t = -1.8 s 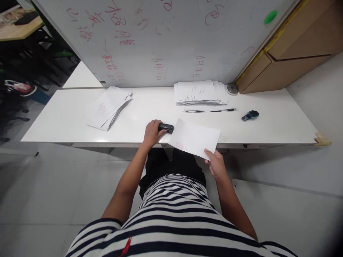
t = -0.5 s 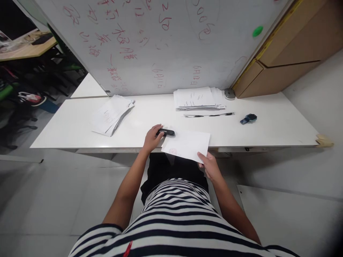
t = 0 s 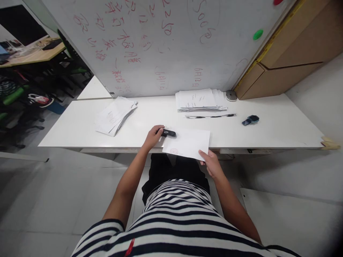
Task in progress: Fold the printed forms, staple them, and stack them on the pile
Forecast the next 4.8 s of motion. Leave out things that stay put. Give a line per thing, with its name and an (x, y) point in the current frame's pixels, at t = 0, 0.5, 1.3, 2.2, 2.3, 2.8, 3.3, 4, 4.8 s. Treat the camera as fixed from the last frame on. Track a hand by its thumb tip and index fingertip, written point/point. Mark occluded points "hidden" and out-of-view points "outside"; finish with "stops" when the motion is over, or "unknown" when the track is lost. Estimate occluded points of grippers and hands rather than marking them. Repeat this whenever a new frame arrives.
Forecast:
black stapler: (168, 133) (172, 134) (170, 133) (168, 130) (167, 130) (163, 126) stops
white form with one red stamp: (187, 143) (186, 145) (186, 146) (188, 143) (190, 143) (200, 140) (197, 140) (195, 141) (194, 97)
left hand: (162, 129)/(165, 127) (179, 124)/(176, 118) (166, 116)/(168, 113) (166, 132)/(163, 128) (166, 131)/(163, 128) (161, 127)/(158, 125) (162, 130)/(158, 126) stops
right hand: (199, 150)/(199, 152) (198, 153)/(198, 157) (195, 154)/(196, 157) (200, 152)/(200, 154) (202, 152)/(201, 154) (212, 150)/(211, 150) (209, 150)/(209, 151) (208, 151)/(207, 152) (211, 95)/(212, 97)

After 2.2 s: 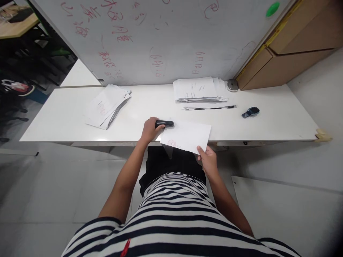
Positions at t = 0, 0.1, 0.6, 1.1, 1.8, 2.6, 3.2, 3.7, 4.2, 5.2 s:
black stapler: (165, 124) (164, 123) (159, 119) stops
white form with one red stamp: (186, 136) (188, 137) (198, 133) (195, 134) (193, 135) (194, 87) stops
left hand: (163, 125)/(160, 121) (163, 125)/(159, 121) (157, 120)/(154, 118) (159, 123)/(154, 119) (159, 123)/(154, 119) (160, 123)/(155, 120) (124, 108)/(113, 102) (113, 108)/(111, 113) (108, 107)/(110, 115) unknown
right hand: (198, 146)/(197, 148) (200, 146)/(199, 148) (211, 144)/(209, 144) (208, 144)/(207, 145) (206, 145)/(205, 146) (211, 84)/(212, 87) (195, 114)/(201, 107) stops

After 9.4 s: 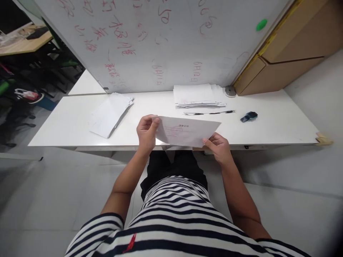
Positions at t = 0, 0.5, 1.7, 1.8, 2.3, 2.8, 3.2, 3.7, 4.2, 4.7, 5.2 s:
black stapler: (158, 124) (158, 124) (162, 125) stops
printed form with two red stamps: (186, 132) (184, 126) (187, 140) (184, 139) (180, 139) (179, 140) (187, 143) (196, 141) (195, 144) (196, 100) (194, 94)
left hand: (157, 120)/(155, 117) (164, 134)/(165, 133) (167, 128)/(163, 122) (167, 128)/(163, 122) (162, 123)/(166, 122) (162, 123)/(166, 121) (162, 123)/(165, 122) (162, 123)/(164, 121) (162, 123)/(164, 122) (169, 128)/(166, 122) (165, 126)/(162, 119)
right hand: (204, 138)/(203, 136) (198, 138)/(197, 140) (201, 147)/(199, 145) (199, 146)/(197, 145) (193, 145)/(191, 146) (193, 146)/(191, 146) (204, 148)/(201, 147) (216, 149)/(213, 147) (212, 149)/(210, 148) (210, 103)/(210, 105) (191, 116)/(199, 106)

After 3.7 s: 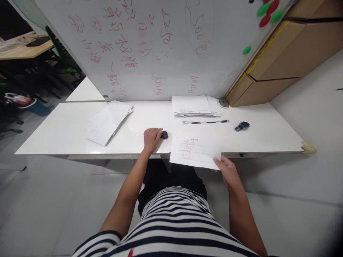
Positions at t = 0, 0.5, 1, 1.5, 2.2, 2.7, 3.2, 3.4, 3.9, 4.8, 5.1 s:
printed form with two red stamps: (195, 149) (194, 152) (194, 110) (191, 104) stops
white form with gray print: (107, 123) (107, 123) (107, 123) (107, 123) (106, 121) (111, 121) (114, 128) (119, 132) (112, 125) (129, 48) (145, 79)
left hand: (161, 131)/(163, 130) (161, 131)/(163, 130) (169, 137)/(165, 130) (165, 135)/(162, 128) (111, 131)/(108, 130) (108, 134)/(111, 135) (116, 143)/(115, 144) (121, 149)/(120, 150) (117, 139)/(117, 140) (93, 72)/(107, 76) (137, 92)/(138, 96)
right hand: (215, 158)/(212, 156) (211, 158)/(208, 156) (207, 114)/(207, 115) (189, 125)/(196, 116) unknown

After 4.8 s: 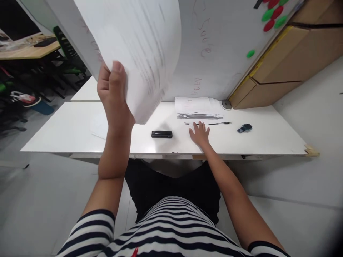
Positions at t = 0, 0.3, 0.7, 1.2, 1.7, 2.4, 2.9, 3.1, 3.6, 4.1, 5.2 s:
black stapler: (162, 134) (162, 134) (162, 134) (162, 134) (162, 134) (162, 134) (162, 134) (162, 134) (162, 134) (164, 134) (169, 138)
white form with gray print: (140, 50) (153, 80) (184, 145) (187, 147) (179, 144) (182, 152) (186, 149) (190, 136) (187, 139) (195, 148) (186, 149)
left hand: (106, 72)/(119, 76) (144, 92)/(145, 96) (172, 144)/(171, 142) (185, 158)/(185, 152) (162, 141)/(160, 144) (185, 163)/(185, 157) (168, 150)/(167, 145) (171, 141)/(171, 138) (173, 143)/(173, 140) (165, 136)/(162, 131) (177, 128)/(172, 123)
right hand: (190, 129)/(194, 123) (212, 131)/(196, 128) (212, 151)/(205, 152) (198, 158)/(200, 153) (196, 161)/(198, 167) (199, 156)/(193, 154) (203, 155)/(199, 151) (198, 146)/(198, 142) (197, 148)/(196, 145) (205, 157)/(205, 161) (196, 156)/(195, 159)

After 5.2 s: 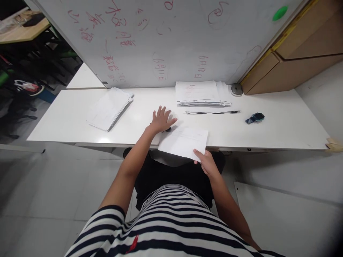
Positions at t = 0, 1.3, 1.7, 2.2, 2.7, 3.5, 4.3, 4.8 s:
black stapler: (167, 129) (162, 129) (161, 128) (160, 128) (160, 128) (161, 128) (160, 126) (157, 128)
white form with gray print: (184, 141) (185, 141) (196, 138) (196, 139) (195, 139) (190, 108) (194, 92) (194, 92)
left hand: (175, 119)/(171, 112) (165, 132)/(162, 122) (161, 130)/(159, 125) (160, 130)/(158, 125) (160, 130)/(158, 125) (160, 130)/(158, 124) (160, 129)/(158, 123) (131, 118)/(128, 114)
right hand: (194, 149)/(193, 152) (197, 147)/(199, 146) (213, 145)/(213, 143) (213, 146)/(214, 144) (212, 146)/(212, 145) (205, 110)/(206, 110) (204, 106)/(212, 98) (197, 122)/(201, 116)

